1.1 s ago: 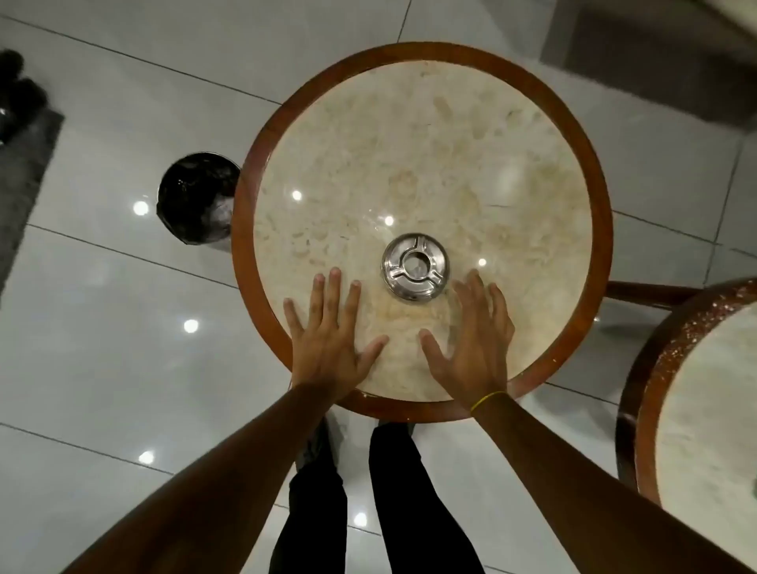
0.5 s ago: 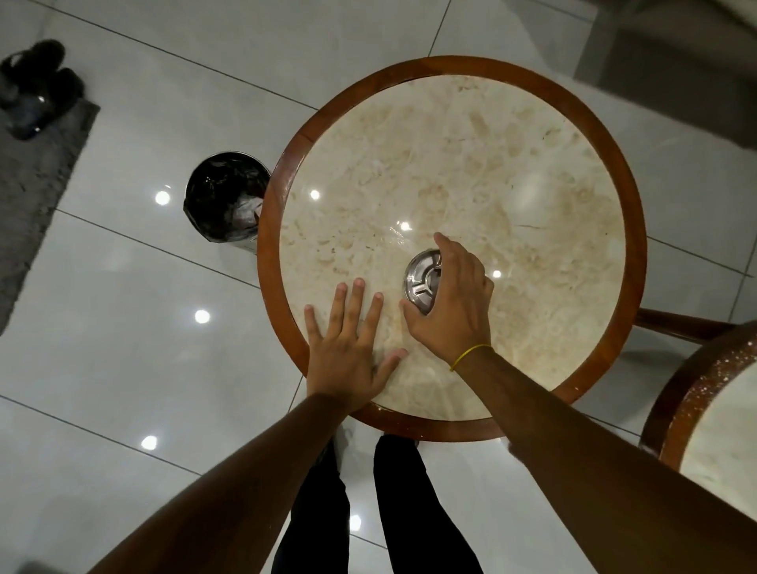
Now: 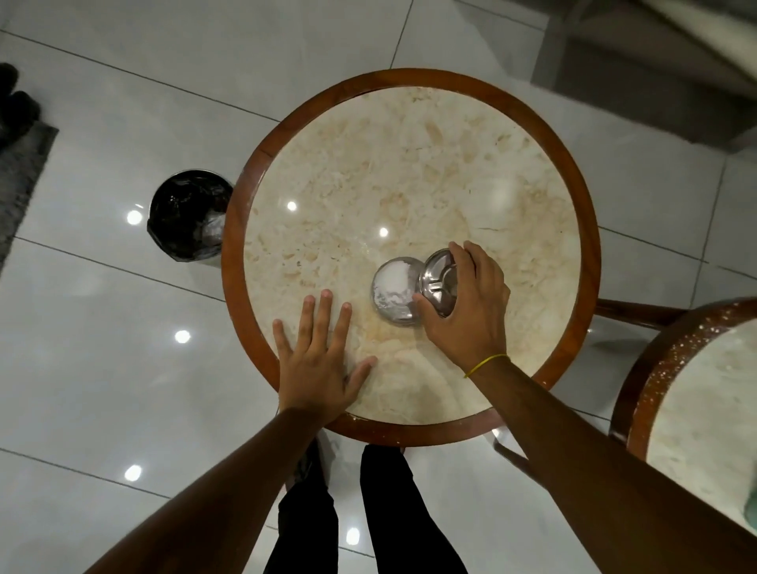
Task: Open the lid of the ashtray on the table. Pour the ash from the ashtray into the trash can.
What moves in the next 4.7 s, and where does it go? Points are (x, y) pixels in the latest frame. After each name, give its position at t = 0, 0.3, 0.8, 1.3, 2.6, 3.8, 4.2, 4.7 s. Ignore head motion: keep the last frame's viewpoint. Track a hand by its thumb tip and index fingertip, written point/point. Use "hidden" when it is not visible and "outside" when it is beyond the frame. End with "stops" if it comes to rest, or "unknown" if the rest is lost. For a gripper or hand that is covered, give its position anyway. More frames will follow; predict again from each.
shiny metal ashtray lid with center hole: (450, 282) (471, 293) (483, 290) stops
round metal ashtray bowl: (402, 290) (402, 290) (402, 290) (402, 290) (243, 212) (159, 193) (159, 195) (170, 198)
left hand: (369, 354)/(339, 302) (367, 355)/(337, 302) (366, 354)/(338, 302) (367, 354)/(338, 301) (366, 353)/(341, 302) (359, 337)/(342, 302) (371, 350)/(345, 305) (370, 350)/(344, 306)
right hand: (418, 294)/(455, 246) (442, 298)/(478, 259) (455, 297)/(490, 261) (446, 306)/(460, 277) (266, 214)/(249, 196) (175, 193)/(163, 183) (176, 194)/(164, 186) (180, 192)/(172, 182)

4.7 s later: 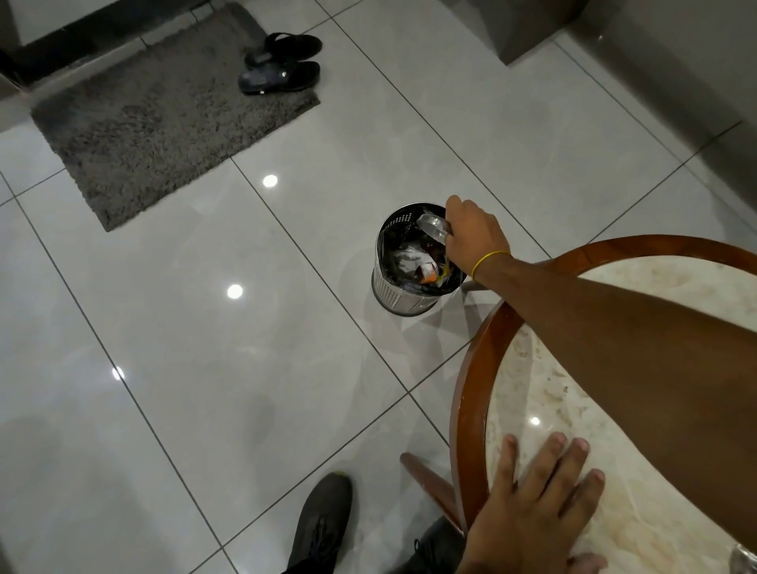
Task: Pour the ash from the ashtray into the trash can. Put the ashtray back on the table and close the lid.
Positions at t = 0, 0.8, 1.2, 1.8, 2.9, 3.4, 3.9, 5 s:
shiny metal ashtray lid with center hole: (745, 561) (745, 561) (745, 561) (745, 561) outside (721, 492) (690, 490) (680, 484)
round metal ashtray bowl: (435, 228) (527, 203) (688, 327) (720, 501) (715, 506) hidden hidden hidden
left hand: (594, 545)/(578, 463) (596, 548)/(581, 461) (592, 553)/(580, 462) (593, 552)/(578, 460) (600, 554)/(585, 463) (608, 557)/(585, 463) (615, 559)/(583, 463) (604, 553)/(580, 461)
right hand: (456, 232)/(455, 220) (552, 227)/(557, 206) (742, 355)/(737, 331) outside outside (731, 535)/outside (688, 529)/(725, 466) (672, 490)/(701, 460)

